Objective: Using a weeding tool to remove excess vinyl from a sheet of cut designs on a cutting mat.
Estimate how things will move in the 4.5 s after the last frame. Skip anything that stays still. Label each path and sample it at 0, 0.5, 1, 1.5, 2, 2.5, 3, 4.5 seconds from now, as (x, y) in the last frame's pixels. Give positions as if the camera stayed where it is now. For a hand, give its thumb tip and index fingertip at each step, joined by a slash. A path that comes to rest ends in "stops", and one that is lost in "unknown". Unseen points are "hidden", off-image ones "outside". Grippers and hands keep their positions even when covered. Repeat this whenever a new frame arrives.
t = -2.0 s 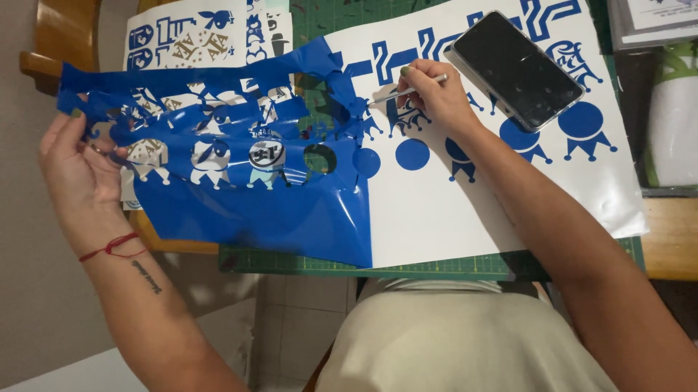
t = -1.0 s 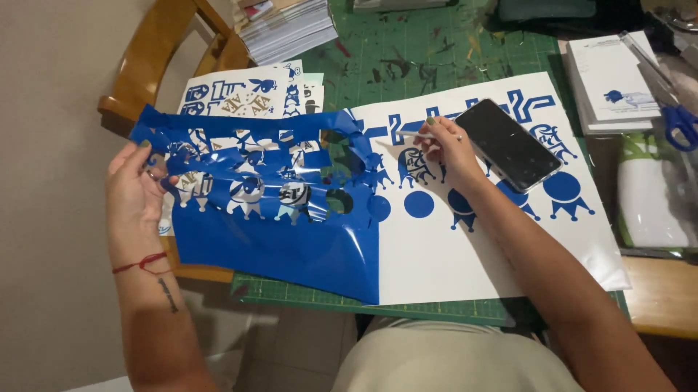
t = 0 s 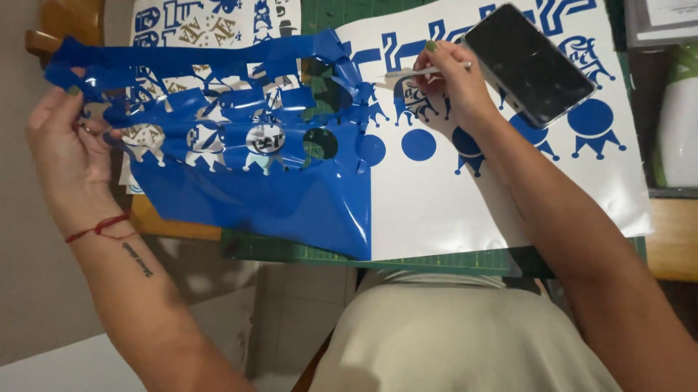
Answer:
blue excess vinyl sheet: (224, 133) (220, 130) (217, 131) (215, 128) (210, 126) (207, 123) (203, 123) (200, 127)
silver weeding tool: (425, 71) (418, 89) (412, 97) (412, 100) (411, 98) (416, 92) (415, 92) (410, 97)
left hand: (77, 88)/(87, 80) (80, 94)/(93, 83) (73, 95)/(85, 76) (68, 83)/(73, 63) (58, 74)/(63, 60) (53, 62)/(58, 50) (53, 64)/(56, 53) (51, 75)/(60, 59)
right hand: (430, 46)/(420, 72) (417, 58)/(411, 91) (407, 69)/(399, 97) (403, 74)/(398, 103) (403, 74)/(398, 102) (411, 66)/(403, 97) (412, 64)/(405, 97) (407, 69)/(400, 101)

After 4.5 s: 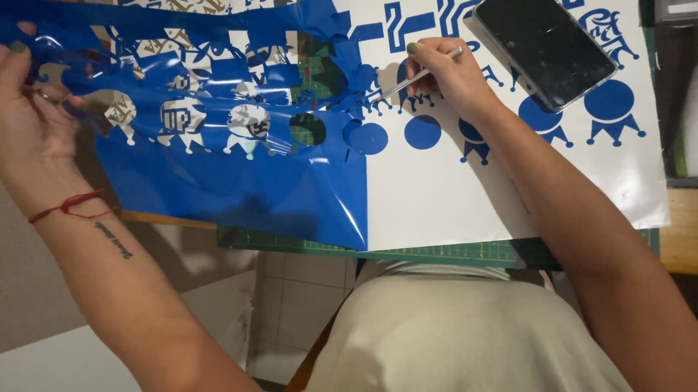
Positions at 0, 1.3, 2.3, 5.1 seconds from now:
blue excess vinyl sheet: (192, 109) (181, 105) (175, 102) hidden
silver weeding tool: (417, 76) (416, 79) (418, 80) (395, 58)
left hand: (26, 51)/(34, 34) (12, 31)/(18, 12) (14, 40)/(16, 41) unknown
right hand: (414, 45)/(406, 80) (413, 48)/(405, 81) (415, 49)/(407, 82) (402, 54)/(392, 57)

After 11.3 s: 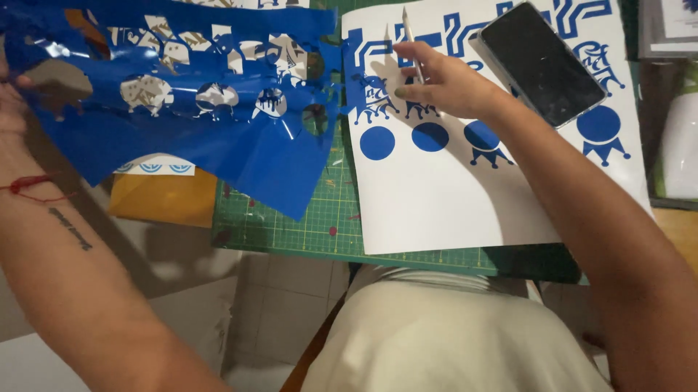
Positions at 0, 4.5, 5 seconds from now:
silver weeding tool: (411, 44) (377, 38) (384, 41)
right hand: (401, 93)/(393, 50) (380, 60)/(375, 61) (378, 58)/(380, 57)

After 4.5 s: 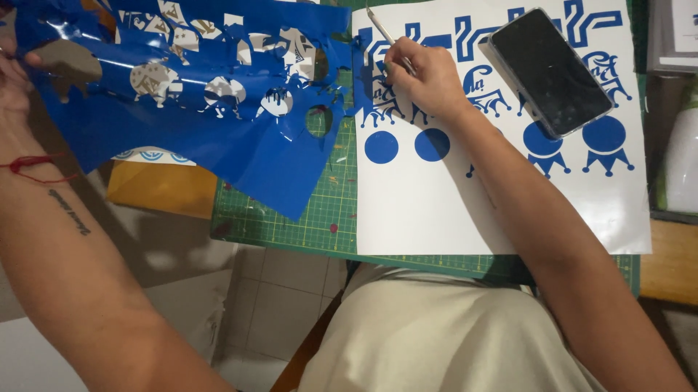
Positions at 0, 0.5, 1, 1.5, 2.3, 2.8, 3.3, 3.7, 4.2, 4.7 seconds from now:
blue excess vinyl sheet: hidden hidden hidden hidden (176, 78) (169, 77) (170, 70) (178, 58) (160, 65) (155, 81)
silver weeding tool: (389, 39) (396, 42) (401, 35) (418, 11) outside outside outside outside (402, 11) (406, 4)
right hand: (391, 62)/(386, 63) (389, 60)/(391, 59) (394, 55)/(395, 52) (408, 27)/(402, 30) outside outside outside outside (358, 89)/(371, 29) (359, 87)/(373, 22)

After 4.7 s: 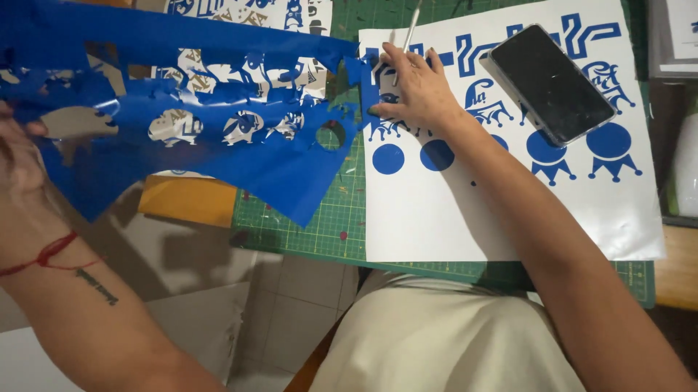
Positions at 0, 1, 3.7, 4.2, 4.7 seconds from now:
blue excess vinyl sheet: (183, 107) (181, 113) hidden hidden (181, 128)
silver weeding tool: (411, 29) (400, 28) (410, 42) (419, 48) (413, 52)
left hand: outside/(2, 90) outside/(9, 107) unknown
right hand: (369, 106)/(381, 46) (369, 109)/(374, 43) (432, 22)/(408, 24) (422, 32)/(413, 47) (415, 41)/(404, 52)

